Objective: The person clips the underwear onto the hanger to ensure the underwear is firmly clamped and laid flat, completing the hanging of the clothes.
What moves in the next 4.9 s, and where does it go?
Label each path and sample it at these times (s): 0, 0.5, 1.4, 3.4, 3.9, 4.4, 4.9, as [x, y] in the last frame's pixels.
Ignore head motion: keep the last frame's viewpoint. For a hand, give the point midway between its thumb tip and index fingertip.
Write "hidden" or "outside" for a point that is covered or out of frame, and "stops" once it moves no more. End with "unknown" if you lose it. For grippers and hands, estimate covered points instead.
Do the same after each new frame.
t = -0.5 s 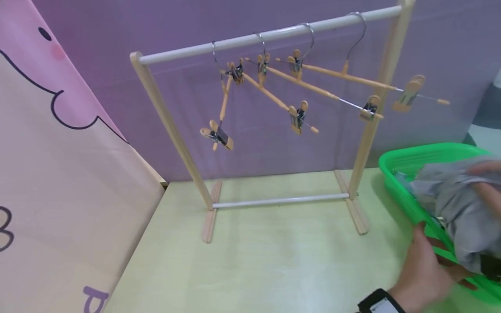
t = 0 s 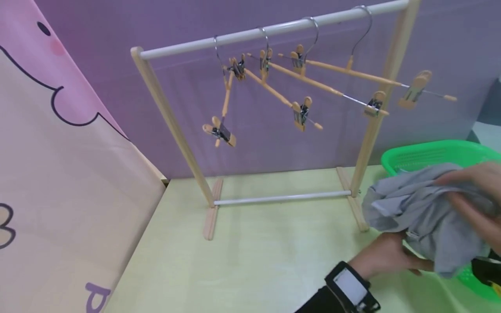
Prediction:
gray underwear: [429, 213] [415, 241] [370, 240] [337, 254] [357, 246] [313, 244] [312, 232]
left hand: [426, 238] [342, 237] [349, 217] unknown
right hand: [443, 178] [401, 201] [371, 210] [381, 196] [417, 235] [367, 240] [359, 217]

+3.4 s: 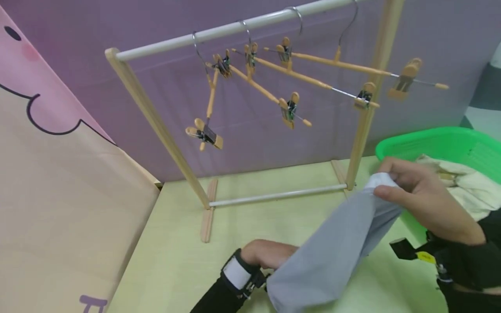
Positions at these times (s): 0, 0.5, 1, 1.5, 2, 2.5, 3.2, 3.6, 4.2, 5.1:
gray underwear: [333, 252] [353, 243] [309, 242] [308, 230] [303, 229] [289, 229] [320, 243] [313, 246] [292, 236] [314, 290]
right hand: [376, 191] [413, 230] [363, 236] [354, 211] [340, 242] [325, 217] [343, 186] [344, 216] [369, 190] [427, 243]

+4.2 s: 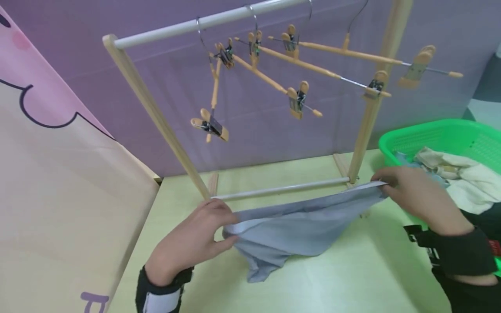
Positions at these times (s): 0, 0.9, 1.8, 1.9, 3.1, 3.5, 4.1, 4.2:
gray underwear: [297, 230] [323, 285] [306, 263] [306, 263] [303, 255] stops
left hand: [239, 234] [201, 270] [243, 221] [242, 221] [197, 165] [176, 151] [194, 152] [197, 155]
right hand: [375, 184] [436, 236] [348, 209] [348, 207] [345, 205] [344, 205] [344, 201] [345, 197]

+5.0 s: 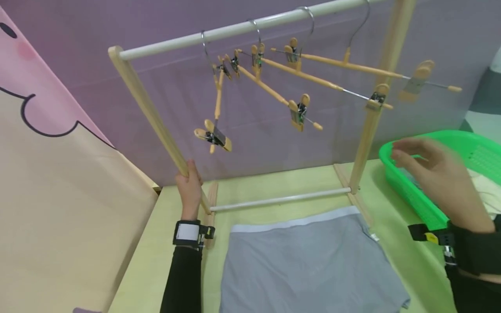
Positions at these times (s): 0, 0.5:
right hand: [392, 152] [410, 102]

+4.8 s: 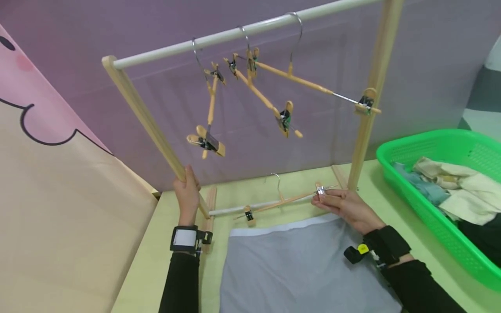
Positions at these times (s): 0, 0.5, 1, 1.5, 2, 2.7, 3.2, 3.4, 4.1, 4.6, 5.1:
left hand: [192, 172] [193, 173] [196, 178] [223, 213] [295, 220] [329, 182] [327, 191] stops
right hand: [318, 197] [319, 205] [320, 206] [320, 206] [321, 206] [321, 209] [320, 206] [320, 203] [322, 199] [335, 211] [337, 224]

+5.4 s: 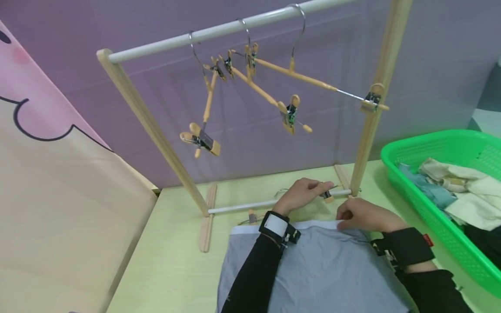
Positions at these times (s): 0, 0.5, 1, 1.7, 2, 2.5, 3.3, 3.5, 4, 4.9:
gray underwear: [307, 270] [310, 267] [310, 267] [314, 264] [314, 264] [314, 262] [314, 262] [313, 262] [311, 262] [306, 263]
left hand: [331, 188] [332, 192] [331, 194] [334, 195] [335, 192] [334, 192] [333, 196] [324, 189] [285, 189] [250, 229]
right hand: [337, 228] [333, 215] [335, 213] [338, 204] [338, 200] [339, 194] [336, 196] stops

